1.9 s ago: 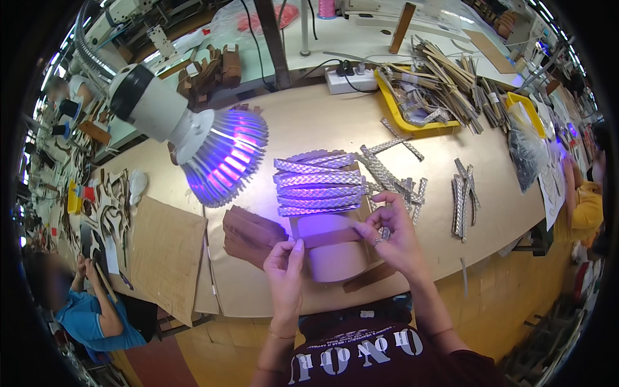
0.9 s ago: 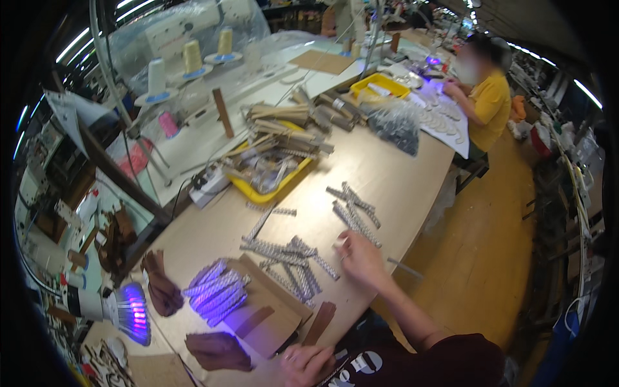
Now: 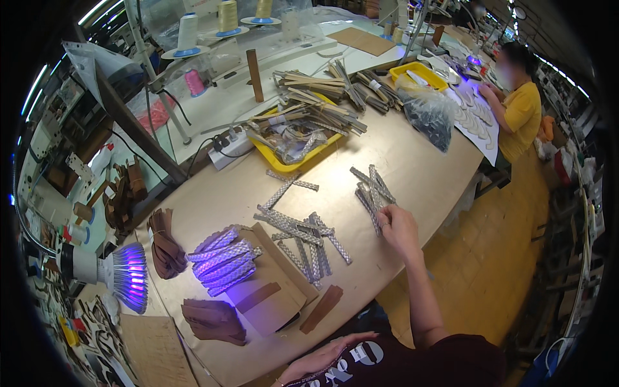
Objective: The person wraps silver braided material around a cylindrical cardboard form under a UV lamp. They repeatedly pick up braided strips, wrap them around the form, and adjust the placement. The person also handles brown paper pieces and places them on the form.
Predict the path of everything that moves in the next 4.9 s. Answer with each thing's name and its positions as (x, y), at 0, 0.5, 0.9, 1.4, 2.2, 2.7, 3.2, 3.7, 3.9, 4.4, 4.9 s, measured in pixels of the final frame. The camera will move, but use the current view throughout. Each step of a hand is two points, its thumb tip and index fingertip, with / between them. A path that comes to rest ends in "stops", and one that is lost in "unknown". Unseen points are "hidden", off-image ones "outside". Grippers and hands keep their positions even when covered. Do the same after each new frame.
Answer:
silver braided strip: hidden hidden (371, 219) (369, 221) (326, 256) (309, 295) (281, 296) (265, 296) (267, 295) (275, 298) (266, 296)
left hand: (349, 344)/(372, 332) (379, 231)/(381, 223) (369, 220)/(383, 226) (360, 223)/(376, 227) (321, 259)/(347, 254) (301, 329)/(323, 321) (254, 326)/(240, 308) (238, 320)/(228, 306) (239, 319)/(229, 306) (255, 320)/(242, 307) (260, 311)/(250, 299)
right hand: (382, 215)/(385, 215) (378, 233)/(379, 230) (388, 229)/(385, 223) (397, 211)/(401, 204) (368, 226)/(361, 213) (303, 278)/(301, 278) (306, 280)/(297, 274) (287, 295)/(276, 278) (287, 288)/(282, 270) (278, 303)/(274, 294) (268, 296)/(261, 289)

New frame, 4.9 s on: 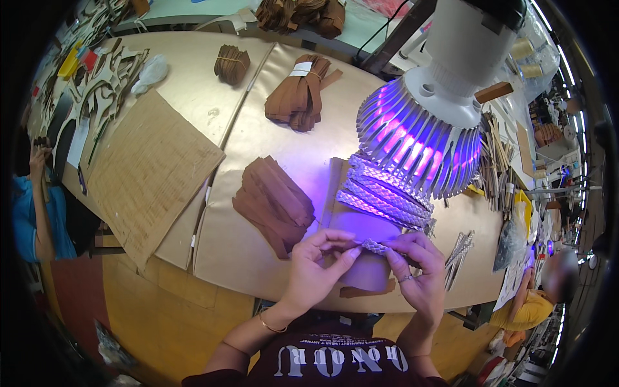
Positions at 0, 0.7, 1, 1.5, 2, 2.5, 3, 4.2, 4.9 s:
silver braided strip: (383, 250) (393, 231) (421, 219) (423, 242) (393, 254) (372, 249) (364, 239) (362, 235) (371, 241)
left hand: (355, 253)/(353, 232) (340, 236)/(335, 215) (334, 236)/(329, 217) (366, 243)/(369, 238) (348, 234)/(339, 218) (343, 242)/(340, 220) (336, 235)/(329, 207) (333, 226)/(326, 207) (350, 254)/(350, 238)
right hand: (390, 252)/(389, 241) (390, 246)/(399, 210) (437, 213)/(470, 185) (434, 234)/(478, 214) (390, 257)/(395, 249) (372, 248)/(379, 232) (361, 237)/(373, 221) (356, 232)/(372, 215) (360, 233)/(382, 218)

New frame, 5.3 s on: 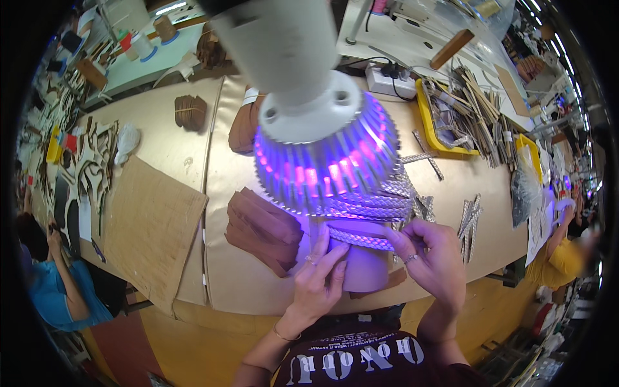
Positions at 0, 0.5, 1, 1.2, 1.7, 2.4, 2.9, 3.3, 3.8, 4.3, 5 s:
silver braided strip: (362, 241) (354, 236) (356, 239) (355, 240) (349, 240) (358, 220) hidden hidden hidden hidden hidden
brown paper strip: hidden hidden hidden hidden hidden hidden hidden hidden (376, 285) (353, 290) (387, 283)
left hand: (342, 260)/(340, 245) (336, 261)/(340, 243) (334, 265)/(338, 245) (333, 265)/(337, 245) (328, 266)/(333, 246) (322, 271)/(307, 250) (362, 229)/(355, 177) (323, 266)/(319, 249) (332, 300)/(330, 299) (382, 283)/(391, 270) (379, 310)/(390, 309)
right hand: (388, 236)/(404, 247) (381, 224)/(396, 240) (390, 233)/(399, 246) (388, 235)/(398, 245) (379, 234)/(386, 241) (402, 222)/(404, 228) (428, 197)/(431, 205) (456, 243)/(457, 247) (396, 284)/(404, 275) (401, 284)/(407, 270) (395, 295)/(404, 272)

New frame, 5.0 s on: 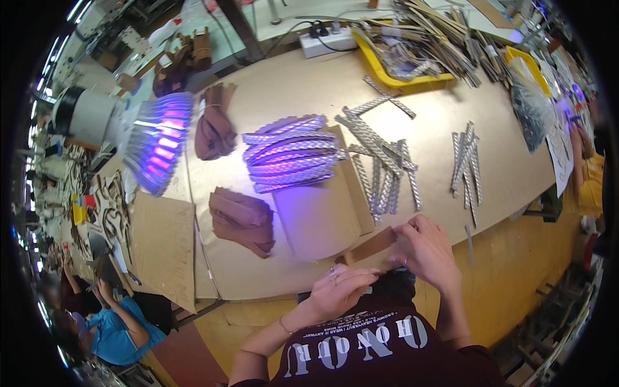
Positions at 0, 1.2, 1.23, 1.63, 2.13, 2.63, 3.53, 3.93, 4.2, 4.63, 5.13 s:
brown paper strip: (370, 247) (313, 205) stops
brown paper strip: hidden (363, 252) (363, 252) (359, 252) (342, 252) (314, 251) (316, 224) (330, 218) (318, 223) stops
silver braided strip: hidden hidden hidden hidden hidden hidden hidden hidden (479, 170) (476, 168) (493, 174)
left hand: (366, 278)/(373, 276) (333, 273)/(332, 266) (350, 286)/(353, 278) (379, 277)/(381, 260) (383, 290)/(387, 265) (283, 258)/(277, 238) (287, 229)/(279, 204) (346, 266)/(309, 211) (345, 268)/(310, 213) (381, 284)/(373, 256) (454, 214)/(456, 180)
right hand: (392, 259)/(397, 231) (386, 221)/(394, 212) (388, 229)/(395, 220) (388, 240)/(389, 232) (369, 298)/(373, 286) (350, 254)/(344, 247) (344, 196)/(351, 194) (342, 197)/(347, 199) (373, 189)/(378, 185) (472, 181)/(478, 181) (492, 184)/(486, 189)

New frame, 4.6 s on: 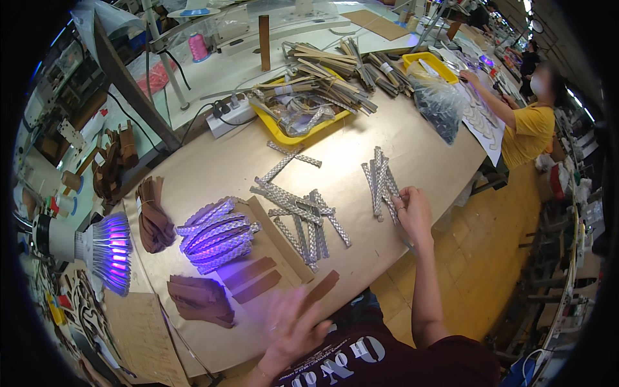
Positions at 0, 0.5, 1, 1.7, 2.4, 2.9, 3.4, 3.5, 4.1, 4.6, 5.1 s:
silver braided strip: (394, 186) (410, 185) (389, 196) (403, 191) (326, 255) (203, 282) (201, 274) (199, 275) (200, 290) (194, 298) (217, 334)
bunch of silver braided strips: (379, 184) (377, 184) (352, 180) stops
left hand: (335, 320)/(317, 299) (390, 233)/(381, 202) (381, 211)/(383, 199) (375, 200)/(375, 196) (326, 256)/(315, 221) (220, 287)/(210, 264) (207, 286)/(198, 268) (206, 286)/(198, 269) (201, 291)/(193, 277) (187, 293)/(186, 288) (210, 297)/(217, 287)
right hand: (396, 197)/(404, 194) (416, 193)/(412, 199) (392, 204)/(387, 206) (411, 202)/(406, 206) (354, 260)/(352, 256) (277, 247)/(258, 247) (271, 255)/(264, 226) (270, 260)/(260, 231) (273, 261)/(270, 248) (264, 274)/(268, 268) (258, 306)/(262, 300)

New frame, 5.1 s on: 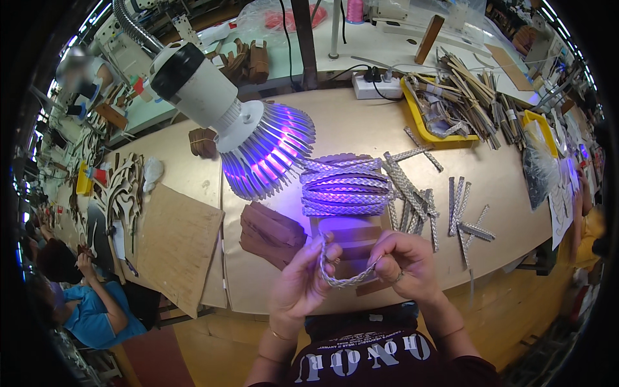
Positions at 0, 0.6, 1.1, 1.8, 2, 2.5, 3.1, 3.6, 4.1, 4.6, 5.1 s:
silver braided strip: (340, 282) (339, 268) (373, 249) (354, 233) (351, 221) (381, 226) (367, 235) (358, 238) stops
left hand: (307, 240)/(323, 233) (293, 236)/(305, 234) (336, 255)/(343, 246) (336, 240)/(332, 229) (337, 239)/(329, 225) (347, 257)/(360, 247) (334, 243)/(326, 228) (346, 247)/(339, 236) (336, 245)/(326, 222) (335, 244)/(327, 221) (333, 251)/(327, 234)
right hand: (369, 268)/(370, 264) (387, 254)/(380, 265) (405, 241)/(423, 208) (366, 230)/(366, 214) (362, 228)/(365, 199) (392, 216)/(426, 170) (373, 240)/(369, 229) (359, 240)/(364, 225) (356, 239)/(364, 224) (352, 235)/(365, 218) (353, 234)/(364, 212)

